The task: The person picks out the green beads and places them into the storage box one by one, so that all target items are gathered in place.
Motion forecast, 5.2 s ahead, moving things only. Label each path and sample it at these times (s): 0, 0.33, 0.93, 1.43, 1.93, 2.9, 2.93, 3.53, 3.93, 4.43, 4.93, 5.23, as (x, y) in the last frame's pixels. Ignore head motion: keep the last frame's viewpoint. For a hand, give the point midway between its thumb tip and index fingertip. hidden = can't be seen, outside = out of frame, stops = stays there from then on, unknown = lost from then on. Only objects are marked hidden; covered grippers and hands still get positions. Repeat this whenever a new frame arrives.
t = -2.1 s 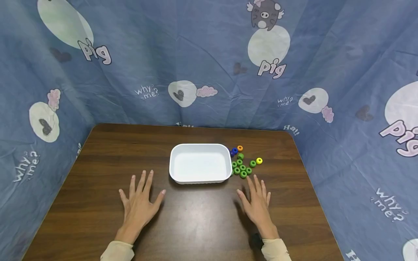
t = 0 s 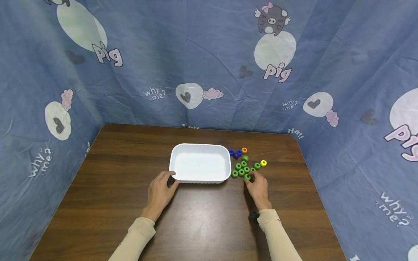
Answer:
green bead: (248, 177) (249, 176) (219, 158) (210, 166) stops
right hand: (240, 176) (241, 173) (212, 158) (203, 166) (203, 168) (236, 167) (235, 169) (231, 173) stops

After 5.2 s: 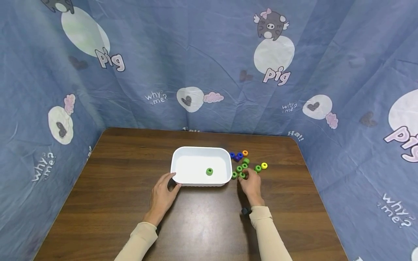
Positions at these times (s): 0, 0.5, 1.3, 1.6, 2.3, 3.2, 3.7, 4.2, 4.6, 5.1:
green bead: (242, 175) (238, 159) (209, 170) (206, 173) (203, 174) stops
right hand: (234, 174) (230, 159) (201, 170) (198, 172) (197, 174) (198, 177) (199, 167) (230, 161) (247, 169) (248, 173)

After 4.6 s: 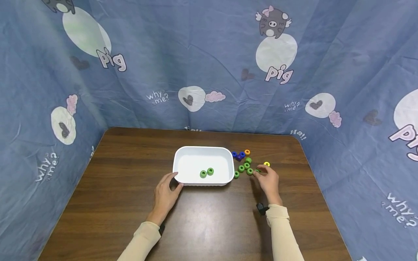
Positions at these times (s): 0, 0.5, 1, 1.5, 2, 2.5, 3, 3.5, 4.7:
green bead: (257, 172) (257, 172) (257, 173) (257, 173) (257, 174) (261, 169) (242, 159) (221, 165) (214, 173)
right hand: (249, 168) (250, 172) (249, 172) (249, 172) (250, 173) (253, 168) (235, 159) (214, 164) (209, 173)

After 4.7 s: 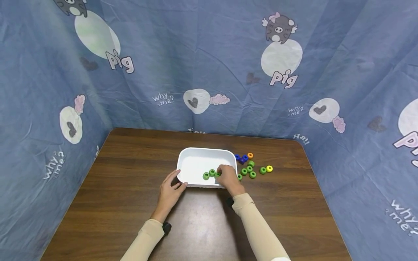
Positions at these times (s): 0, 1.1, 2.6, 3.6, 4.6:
right hand: (212, 175) (211, 176) (245, 172) (245, 173) (247, 166)

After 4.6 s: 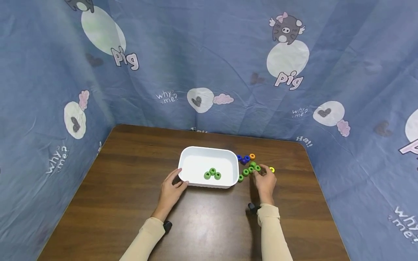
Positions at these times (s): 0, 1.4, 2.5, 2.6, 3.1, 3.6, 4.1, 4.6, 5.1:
green bead: (257, 168) (222, 165) (217, 169) stops
right hand: (250, 167) (215, 164) (211, 169) (210, 169) (211, 170) (210, 171) (209, 169) (224, 155) (239, 161)

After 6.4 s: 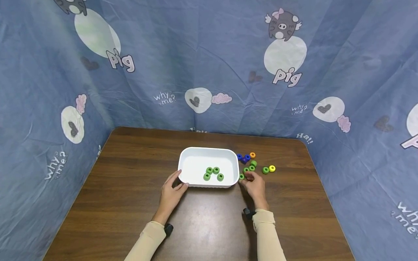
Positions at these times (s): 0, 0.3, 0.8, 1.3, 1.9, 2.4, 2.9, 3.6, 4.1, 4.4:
green bead: (242, 177) (242, 176) (242, 177) (242, 177) (243, 177) (247, 170) (244, 162) (224, 167) (215, 171) (214, 174)
right hand: (235, 176) (234, 176) (234, 176) (234, 176) (235, 176) (240, 169) (236, 161) (217, 167) (208, 172) (206, 174)

